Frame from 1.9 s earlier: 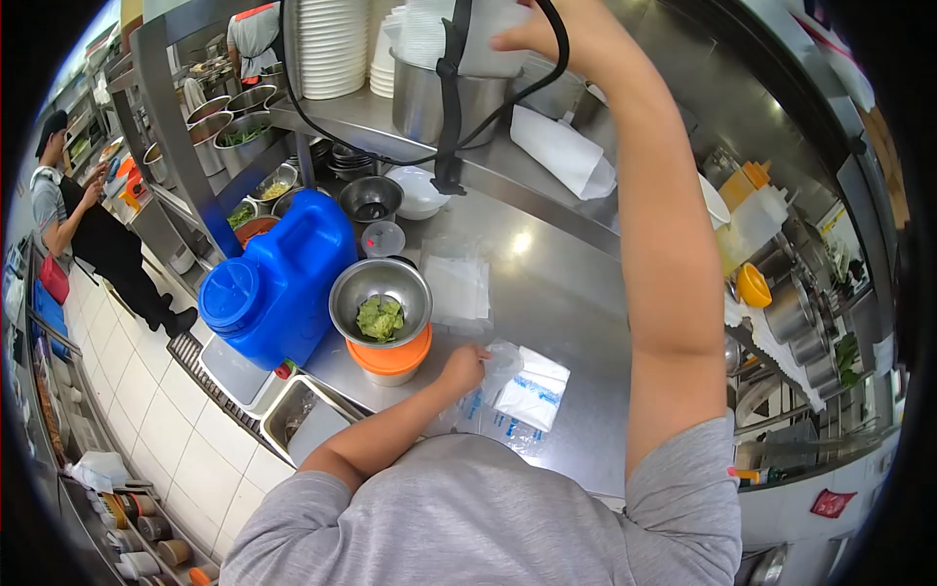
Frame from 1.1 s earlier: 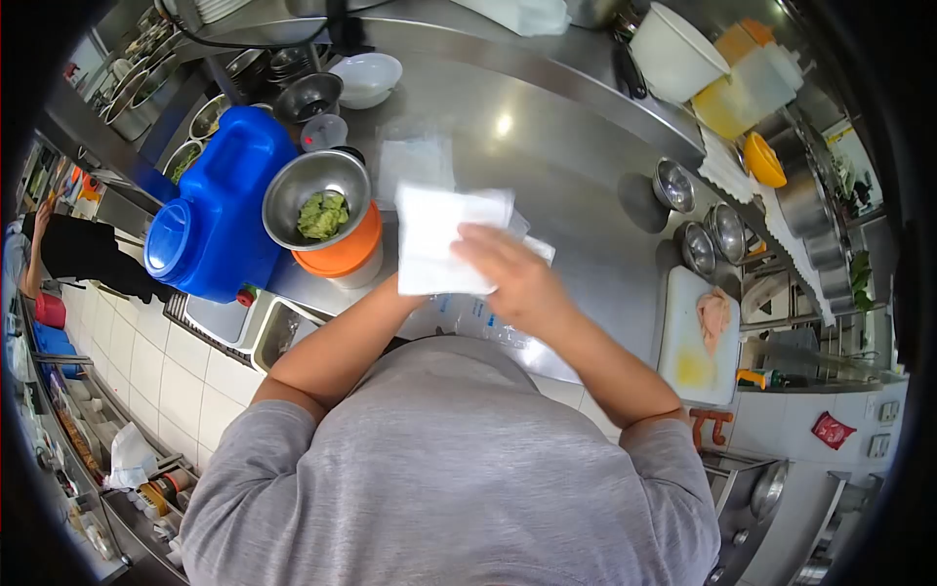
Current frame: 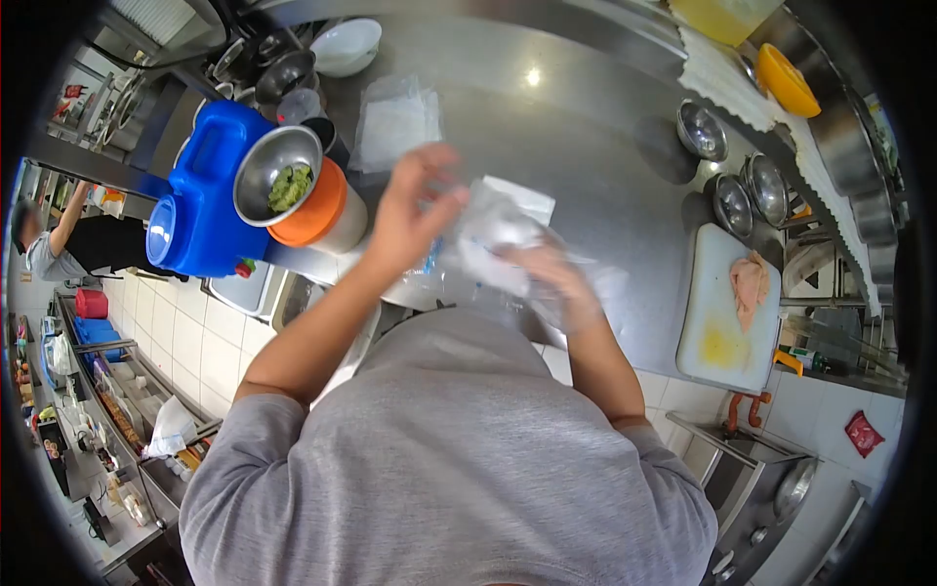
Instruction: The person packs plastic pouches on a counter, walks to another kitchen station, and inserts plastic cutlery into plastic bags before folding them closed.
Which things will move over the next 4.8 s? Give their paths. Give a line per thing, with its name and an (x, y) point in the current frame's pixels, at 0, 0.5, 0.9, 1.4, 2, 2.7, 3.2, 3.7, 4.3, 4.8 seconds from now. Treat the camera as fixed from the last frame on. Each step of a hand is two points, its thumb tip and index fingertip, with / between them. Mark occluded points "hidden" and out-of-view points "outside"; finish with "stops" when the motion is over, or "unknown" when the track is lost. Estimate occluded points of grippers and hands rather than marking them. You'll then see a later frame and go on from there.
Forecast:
white paper napkin: (495, 249) (485, 258) (479, 269) (445, 259) (407, 136) (396, 135) stops
clear plastic bag: (515, 256) (497, 262) (486, 269) (455, 261) (407, 137) (396, 133) stops
pack of plastic bags with blue stripe: (520, 202) (520, 202) (520, 202) (520, 202) (520, 202) (520, 202) (520, 202) (503, 227) (507, 215) (507, 215)
clear plastic bag: hidden hidden hidden hidden hidden hidden hidden hidden (501, 242) (464, 243)
left hand: (465, 202)/(456, 158) (444, 235)/(447, 236) (431, 232)/(434, 239) (426, 233)/(438, 244) (387, 164)/(392, 164) (434, 220)/(442, 217) (457, 254)/(461, 250) (489, 251)/(483, 232) (499, 239)/(492, 215) (461, 203)/(458, 200)
right hand: (507, 251)/(504, 222) (506, 258)/(503, 248) (507, 264)/(507, 256) (469, 260)/(475, 242) (506, 76)/(505, 70) (733, 264)/(759, 273) (729, 258)/(741, 264) (521, 215)/(523, 206) (515, 219)/(519, 225) (482, 200)/(487, 215)

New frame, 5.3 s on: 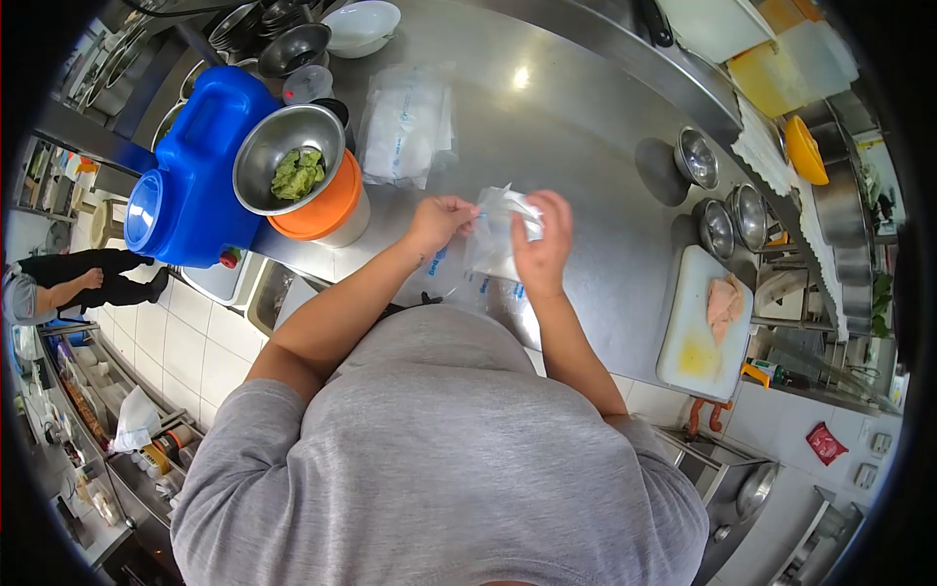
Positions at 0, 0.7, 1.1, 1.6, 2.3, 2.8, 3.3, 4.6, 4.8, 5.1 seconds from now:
clear plastic bag: (483, 242) (474, 222) (477, 226) (481, 230) (468, 234) (475, 257) (468, 227) (408, 226) (387, 203) (359, 204)
left hand: (477, 207)/(475, 210) (450, 193)/(453, 201) (464, 197)/(465, 206) (472, 205)/(472, 212) (469, 205)/(468, 209) (488, 222)/(476, 220) (450, 194)/(445, 196) (373, 193)/(408, 176) (344, 201)/(371, 175) (320, 203)/(344, 164)
right hand: (516, 215)/(528, 200) (516, 230)/(512, 219) (500, 241)/(504, 222) (490, 211)/(500, 215) (513, 211)/(524, 214) (487, 210)/(493, 219) (495, 217)/(513, 219) unknown

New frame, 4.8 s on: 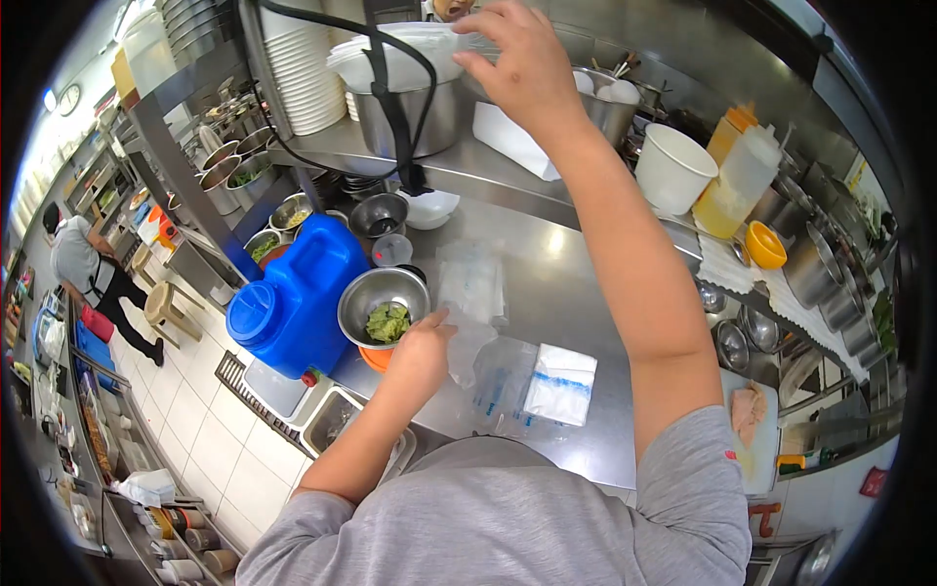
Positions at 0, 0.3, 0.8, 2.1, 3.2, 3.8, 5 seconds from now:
clear plastic bag: (466, 349) (451, 346) (443, 350) hidden (623, 407) (577, 429) (562, 389)
white paper napkin: hidden (390, 52) (388, 52) (429, 366) (607, 391) (575, 428) (562, 389)
left hand: (436, 344)/(456, 328) (421, 342)/(441, 318) (414, 338)/(434, 315) (453, 372)/(457, 329) (610, 469)/(654, 450) (540, 401)/(532, 409) (527, 359)/(523, 363)
right hand: (465, 55)/(474, 27) (412, 45)/(418, 39) (409, 25)/(421, 25) (475, 384)/(459, 349) (594, 408)/(596, 387) (584, 436)/(582, 430) (616, 403)/(609, 396)

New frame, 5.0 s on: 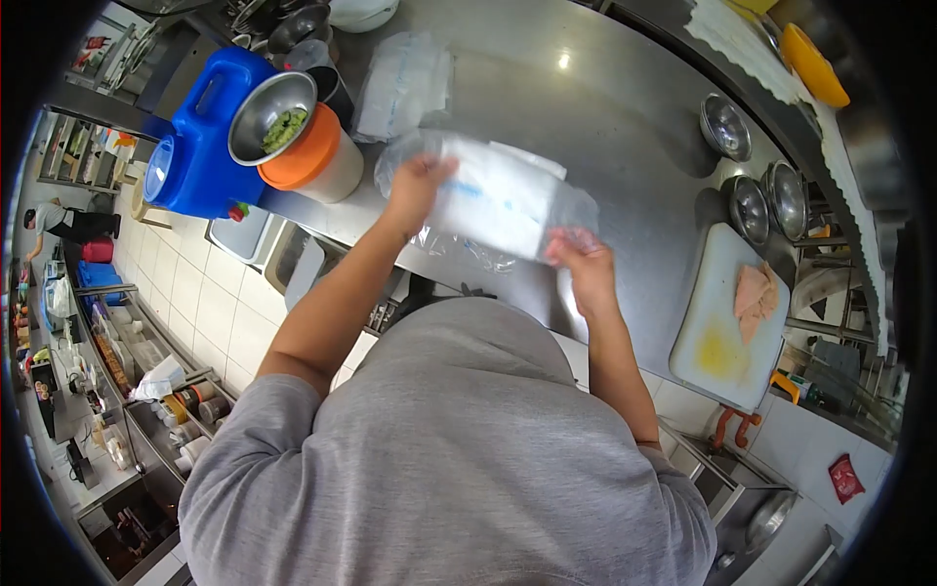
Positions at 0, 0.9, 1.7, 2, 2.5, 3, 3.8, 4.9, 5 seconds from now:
clear plastic bag: (495, 198) (386, 85) stops
white paper napkin: (495, 198) (386, 87) stops
clear plastic bag: (398, 161) (428, 176) (424, 187) (419, 192) (424, 190) (459, 193) (527, 201) (513, 231) (508, 220)
white paper napkin: hidden hidden hidden hidden hidden (384, 143) (519, 201) (500, 223) (491, 213)
left hand: (449, 155)/(447, 161) (418, 171)/(417, 160) (393, 174)/(412, 159) (390, 178)/(411, 162) (392, 174)/(413, 158) (393, 166)/(402, 130) (529, 300)/(598, 284) (463, 212)/(471, 220) (460, 201)/(477, 210)
right hand: (575, 228)/(566, 217) (434, 142)/(454, 118) unknown

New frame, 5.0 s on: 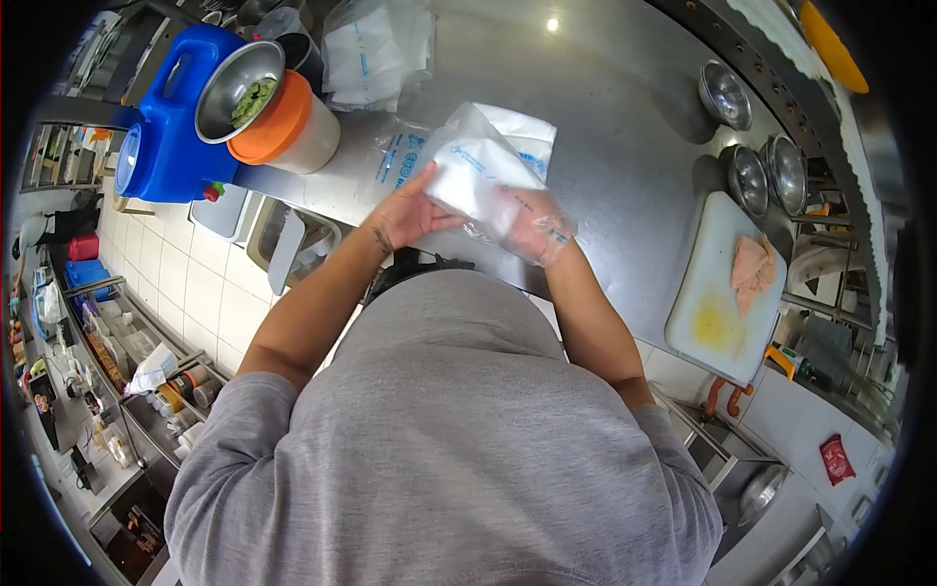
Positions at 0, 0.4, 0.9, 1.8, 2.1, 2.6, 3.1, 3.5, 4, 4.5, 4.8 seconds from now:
pack of plastic bags with blue stripe: (523, 142) (523, 142) (523, 142) (523, 142) (523, 142) (495, 166) (416, 242) (171, 375) (116, 359) (76, 374) (68, 326)
clear wrapper with blue print: (404, 158) (404, 158) (404, 158) (404, 158) (415, 166) (428, 176) (380, 209) (179, 380) (126, 365) (84, 373) (76, 327)
clear plastic bag: (495, 183) (427, 88) (390, 49) (389, 35) hidden hidden hidden hidden hidden hidden hidden
white paper napkin: (477, 176) (427, 88) (390, 49) (389, 35) hidden hidden hidden hidden hidden hidden hidden
stack of bagged napkins: (375, 56) (375, 56) (375, 56) (394, 36) (358, 164) (274, 240) (289, 374) (250, 405) (229, 419) (174, 391) (104, 350)
left hand: (443, 164)/(461, 174) (382, 98)/(394, 96) (319, 159)/(336, 151) (334, 161)/(350, 153) (266, 178)/(335, 147) (251, 276)/(257, 252) (286, 395)/(282, 390) (244, 418)/(244, 417) (222, 436)/(226, 434) (167, 406)/(170, 406) (99, 365)/(99, 361)
right hand: (492, 198)/(487, 185) (498, 99)/(491, 82) outside (391, 38)/(398, 29) (384, 140)/(388, 120) (499, 148)/(504, 115) (409, 209)/(399, 196) (173, 345)/(168, 349) (115, 336)/(111, 340) (75, 359)/(73, 363) (67, 311)/(66, 313)

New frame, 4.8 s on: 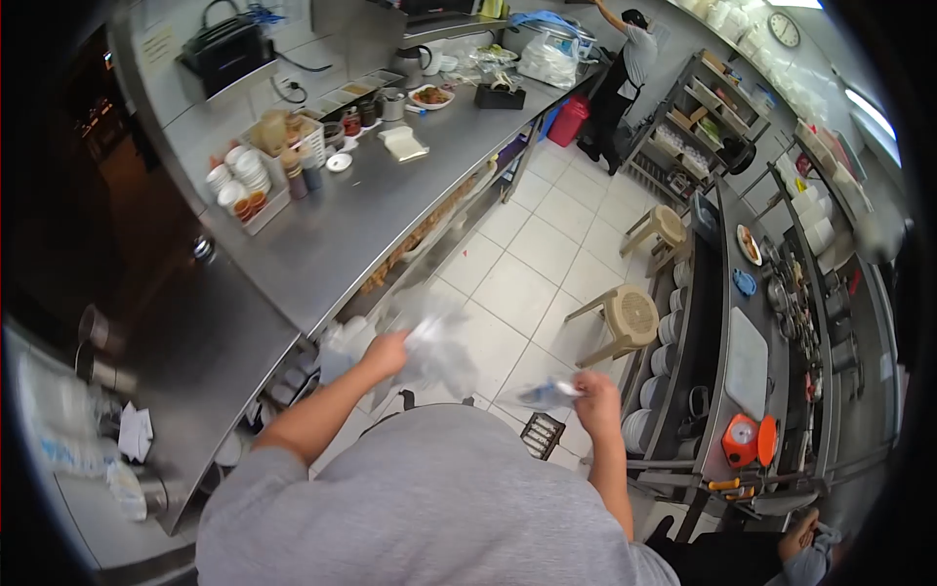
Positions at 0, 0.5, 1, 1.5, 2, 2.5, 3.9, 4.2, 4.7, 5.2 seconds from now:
pack of plastic bags with blue stripe: (549, 393) (604, 178) (536, 77) (541, 77) (544, 75) (546, 76) (568, 166) (511, 183) (445, 250) (433, 284)
clear wrapper with blue print: (527, 394) (584, 198) (518, 97) (488, 101) (496, 127) (515, 112) (550, 193) (491, 227) (446, 271) (438, 279)
stack of bagged napkins: (427, 344) (494, 138) (441, 136) stops
left hand: (402, 348)/(411, 335) (483, 134)/(483, 129) (513, 84)/(510, 85) (504, 96)/(492, 90) (509, 113)/(508, 116) (523, 100)/(515, 94) (555, 188)/(533, 177) (512, 196)/(486, 185) (456, 243)/(432, 250) (401, 307)/(398, 313)
right hand: (581, 390)/(580, 384) (621, 198)/(622, 191) (536, 87)/(534, 84) (543, 79)/(539, 81) (549, 81)/(540, 83) (544, 84)/(538, 80) (553, 171)/(541, 174) (500, 197)/(484, 205) (452, 251)/(434, 250) (442, 269)/(436, 270)

